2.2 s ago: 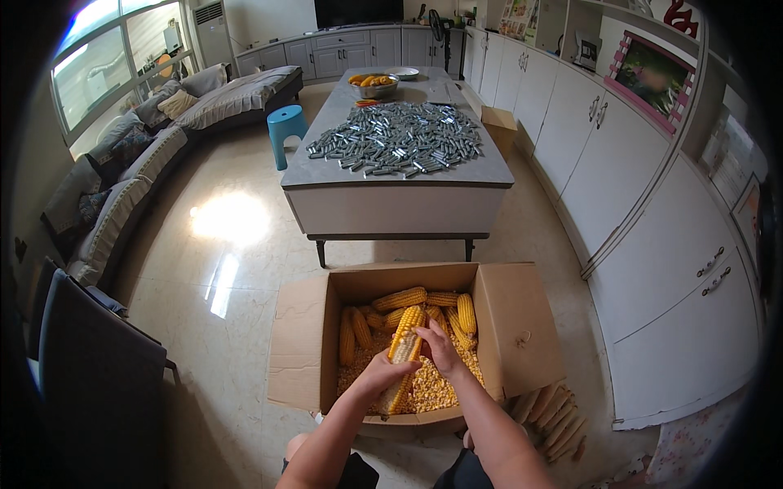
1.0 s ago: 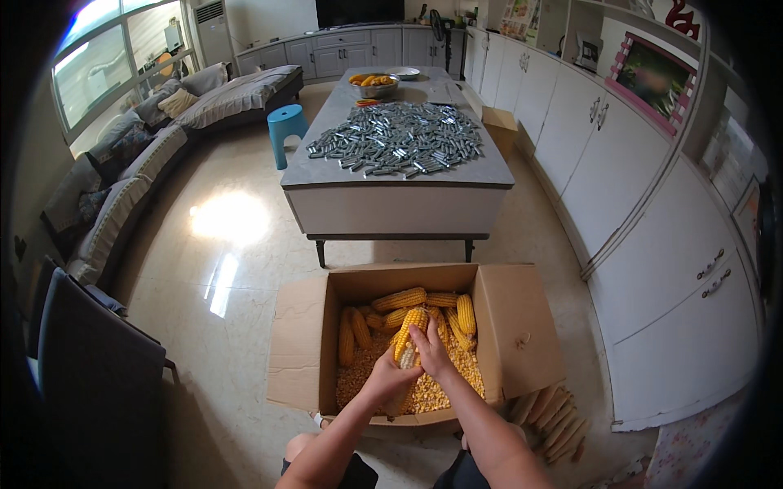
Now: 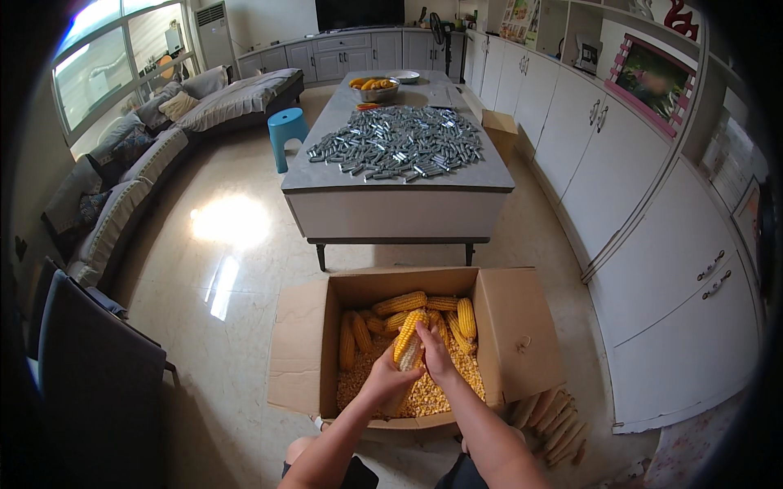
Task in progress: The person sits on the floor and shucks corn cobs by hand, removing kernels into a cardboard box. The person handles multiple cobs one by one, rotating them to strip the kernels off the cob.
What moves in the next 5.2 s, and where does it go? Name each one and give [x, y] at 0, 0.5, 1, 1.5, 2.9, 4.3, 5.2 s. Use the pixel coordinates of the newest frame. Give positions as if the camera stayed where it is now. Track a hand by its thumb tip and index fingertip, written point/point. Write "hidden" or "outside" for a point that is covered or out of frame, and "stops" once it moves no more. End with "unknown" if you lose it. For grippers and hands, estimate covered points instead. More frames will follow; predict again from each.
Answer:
left hand: [423, 369]/[410, 352] [425, 368]/[416, 354] [423, 368]/[415, 353] [423, 363]/[419, 358] [389, 324]/[386, 318] [389, 321]/[382, 319] [385, 322]/[380, 316]
right hand: [419, 327]/[415, 316] [419, 326]/[418, 311] [419, 332]/[418, 316] [427, 328]/[416, 318] [395, 365]/[407, 351] stops

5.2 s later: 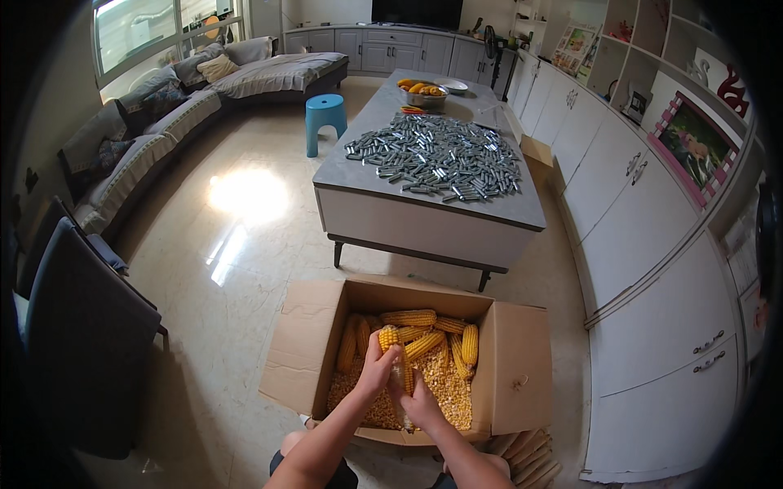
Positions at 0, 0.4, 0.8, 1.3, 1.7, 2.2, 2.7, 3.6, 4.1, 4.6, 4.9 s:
right hand: [394, 385]/[408, 372] [396, 385]/[406, 373] [396, 384]/[400, 367] [397, 386]/[403, 369] [397, 387]/[406, 369] [396, 388]/[414, 370] [400, 386]/[415, 369] [403, 395]/[419, 356] stops

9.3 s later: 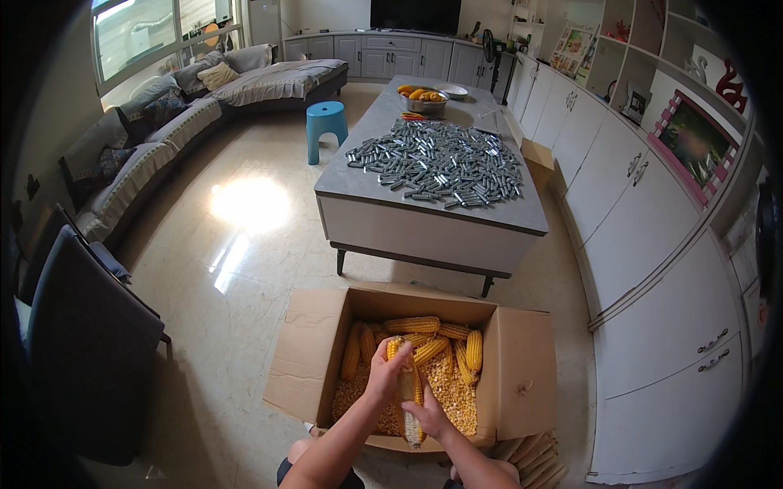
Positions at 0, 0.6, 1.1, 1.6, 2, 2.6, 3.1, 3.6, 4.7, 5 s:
left hand: [402, 343]/[405, 342] [396, 342]/[403, 341] [409, 351]/[408, 339] [417, 356]/[400, 339] [413, 350]/[408, 338] [410, 350]/[405, 341] [412, 351]/[404, 342] [417, 357]/[411, 340] [413, 351]/[413, 353] [409, 350]/[408, 351]
right hand: [401, 402]/[413, 369] [402, 403]/[414, 371] [409, 401]/[416, 371] [401, 402]/[415, 378] [404, 402]/[415, 382] [401, 405]/[412, 378] [402, 403]/[411, 377] [406, 396]/[413, 374] [421, 377]/[418, 368] [421, 376]/[413, 374]

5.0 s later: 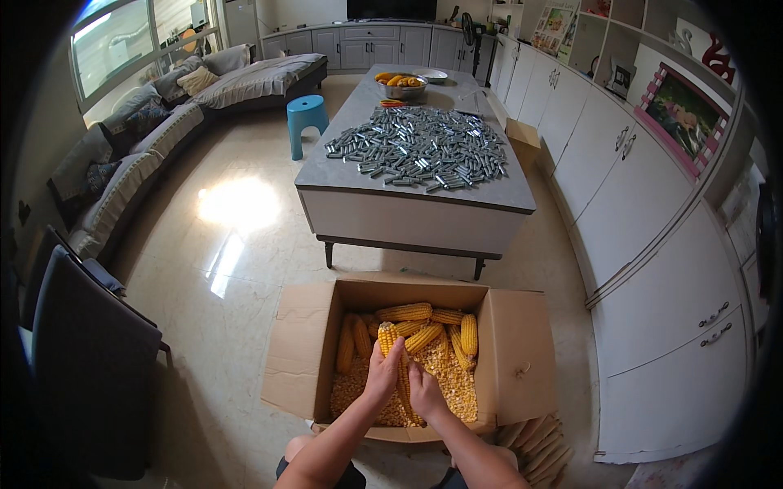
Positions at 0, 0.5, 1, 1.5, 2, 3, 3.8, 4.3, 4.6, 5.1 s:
partly shelled corn cob: [401, 372] [383, 362] [377, 359] [378, 359] [376, 358] [369, 358] stops
left hand: [398, 339]/[398, 339] [375, 331]/[375, 334] [366, 327]/[369, 331] [360, 325]/[363, 331] [355, 324]/[359, 330] [342, 324]/[348, 332] [339, 326]/[349, 337] stops
right hand: [413, 365]/[405, 363] [395, 364]/[398, 375] [399, 365]/[396, 363] [403, 365]/[399, 361] [404, 368]/[398, 359] [399, 375]/[391, 365] stops

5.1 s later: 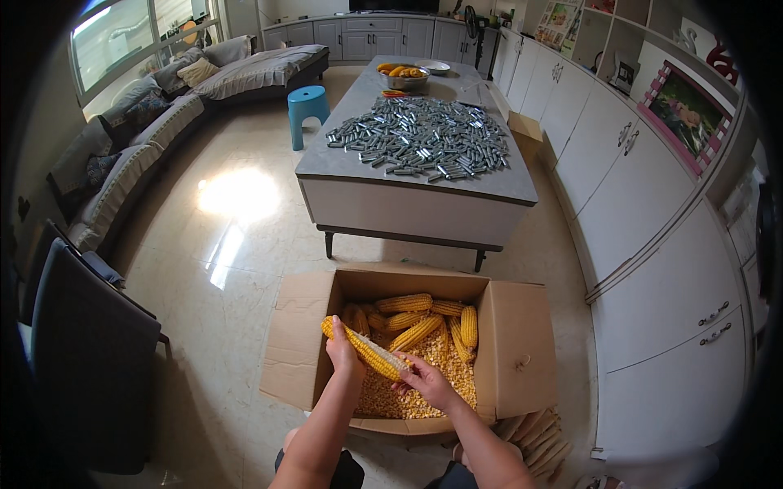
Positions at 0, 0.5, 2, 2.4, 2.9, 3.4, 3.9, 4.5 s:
partly shelled corn cob: [366, 350] [381, 351] [384, 354] [387, 350] [392, 346] [390, 349] [394, 348] [400, 351]
left hand: [334, 318]/[347, 326] [354, 316]/[361, 322] [376, 318]/[370, 319] [386, 328]/[377, 315] [397, 334]/[389, 325] [398, 332]/[390, 327] [404, 339]/[394, 326] [405, 343]/[396, 324]
right hand: [404, 368]/[394, 355] [419, 355]/[408, 357] [390, 386]/[408, 363] [391, 380]/[410, 358] [395, 376]/[410, 359] [393, 377]/[409, 358] [397, 372]/[409, 354] [402, 364]/[407, 351]

